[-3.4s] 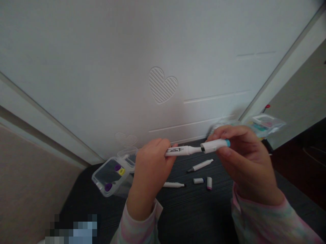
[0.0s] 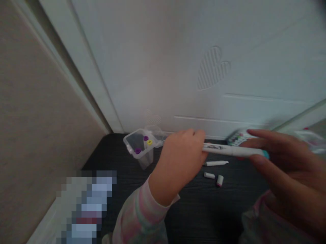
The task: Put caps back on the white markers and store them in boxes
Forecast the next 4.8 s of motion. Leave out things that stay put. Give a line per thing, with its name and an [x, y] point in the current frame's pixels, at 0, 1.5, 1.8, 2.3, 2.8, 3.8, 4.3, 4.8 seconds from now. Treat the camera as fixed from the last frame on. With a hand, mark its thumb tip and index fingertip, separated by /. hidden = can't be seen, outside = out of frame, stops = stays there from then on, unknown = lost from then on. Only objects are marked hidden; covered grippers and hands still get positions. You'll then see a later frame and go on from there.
white marker with black logo (teal): [210, 147] [198, 139] [200, 142] [212, 155] [229, 167] [247, 175] [244, 173] [238, 157]
white cap with teal end: [251, 153] [244, 143] [248, 146] [259, 152] [270, 164] [287, 167] [289, 169] [290, 151]
left hand: [203, 146]/[200, 146] [203, 139]/[199, 133] [204, 140]/[198, 137] [214, 155]/[207, 157] [232, 168]/[217, 166] [247, 179]/[244, 177] [251, 177]/[237, 172] [247, 159]/[233, 155]
right hand: [247, 155]/[246, 133] [241, 146]/[241, 137] [244, 148]/[244, 138] [324, 131]/[285, 127] [294, 125]/[264, 131] [316, 127]/[284, 139] [325, 128]/[291, 138] outside/[319, 132]

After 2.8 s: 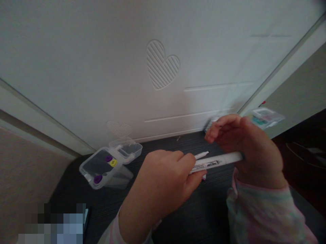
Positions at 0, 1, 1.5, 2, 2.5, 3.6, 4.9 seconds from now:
white marker with black logo (teal): [203, 165] [217, 171] [215, 169] [206, 155] [42, 148] [101, 158] [106, 159]
white cap with teal end: [232, 157] [243, 159] [246, 161] [245, 141] outside [102, 156] [103, 154]
white dual-tip marker: [165, 175] [165, 175] [165, 175] [165, 175] [165, 175] [165, 175] [172, 175]
left hand: [200, 172]/[188, 172] [211, 184]/[209, 181] [216, 180]/[204, 175] [208, 162]/[198, 159] [79, 145]/[78, 160] [106, 143]/[100, 150] [167, 170]/[168, 170]
right hand: [240, 116]/[218, 127] [256, 117]/[234, 135] [262, 118]/[239, 134] [266, 110]/[260, 121] [243, 114]/[241, 123] [233, 118]/[232, 127] [238, 115]/[241, 127]

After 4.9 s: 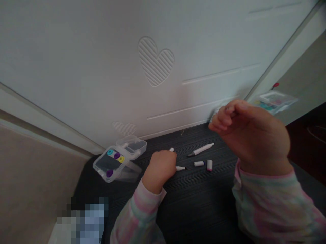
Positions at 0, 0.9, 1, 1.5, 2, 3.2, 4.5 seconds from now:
white dual-tip marker: [177, 168] [171, 141] [170, 140] [170, 147] [169, 140] [171, 143] [167, 145]
white cap with pink end: [171, 150] [171, 150] [171, 150] [171, 150] [178, 137] [196, 128] [226, 111]
left hand: [172, 163]/[173, 164] [174, 144]/[175, 142] [174, 142]/[174, 139] [173, 152]/[169, 151] [179, 138]/[179, 143] [179, 135]/[187, 133] [195, 153]/[191, 150]
right hand: [234, 104]/[237, 116] [236, 103]/[239, 114] [235, 104]/[238, 115] [232, 106]/[234, 116] [229, 108]/[230, 119] [195, 134]/[194, 132] [221, 117]/[219, 112]

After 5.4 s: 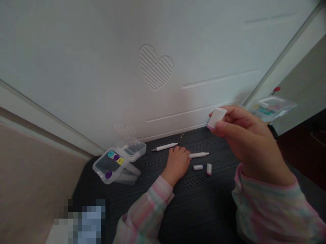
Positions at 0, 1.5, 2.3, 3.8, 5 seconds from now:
white dual-tip marker: [196, 155] [171, 141] [166, 146] [172, 149] [196, 166]
white cap with pink end: [216, 119] [202, 128] [196, 144] [192, 149] [213, 167]
left hand: [192, 159]/[192, 158] [177, 148]/[177, 151] [168, 139]/[163, 150] [176, 144]/[170, 152] [185, 159]/[186, 163]
right hand: [214, 124]/[213, 120] [201, 133]/[197, 129] [197, 149]/[182, 144] [194, 145]/[187, 142] [196, 138]/[189, 154]

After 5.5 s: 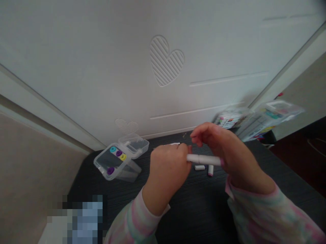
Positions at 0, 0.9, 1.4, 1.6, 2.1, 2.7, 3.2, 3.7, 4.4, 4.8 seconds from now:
white dual-tip marker: [190, 158] [195, 157] [198, 159] [196, 158] stops
left hand: [187, 150]/[182, 157] [189, 153]/[186, 154] [189, 156]/[189, 156] [188, 155]/[188, 156] [188, 154]/[188, 156] [189, 155]/[188, 157] [188, 154]/[188, 156] [187, 154]/[187, 157] [190, 154]/[187, 159] [190, 154]/[187, 160]
right hand: [209, 127]/[193, 139] [190, 141]/[187, 140] [191, 146]/[185, 146] [189, 145]/[184, 146] [190, 144]/[185, 146] [192, 141]/[189, 142] [192, 141]/[188, 143] [193, 141]/[188, 143] [197, 138]/[207, 153] [195, 139]/[207, 154]

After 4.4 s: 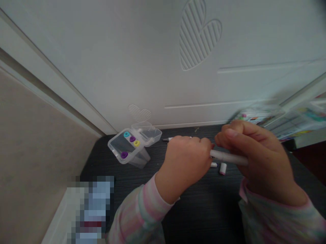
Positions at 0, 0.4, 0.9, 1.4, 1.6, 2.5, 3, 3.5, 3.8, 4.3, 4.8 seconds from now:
right hand: [224, 131]/[234, 150] [223, 132]/[233, 150] [223, 132]/[232, 150] [221, 133]/[231, 149] [220, 133]/[229, 149] [219, 133]/[227, 149] [217, 133]/[227, 149] [216, 134]/[226, 150] [216, 133]/[225, 149] stops

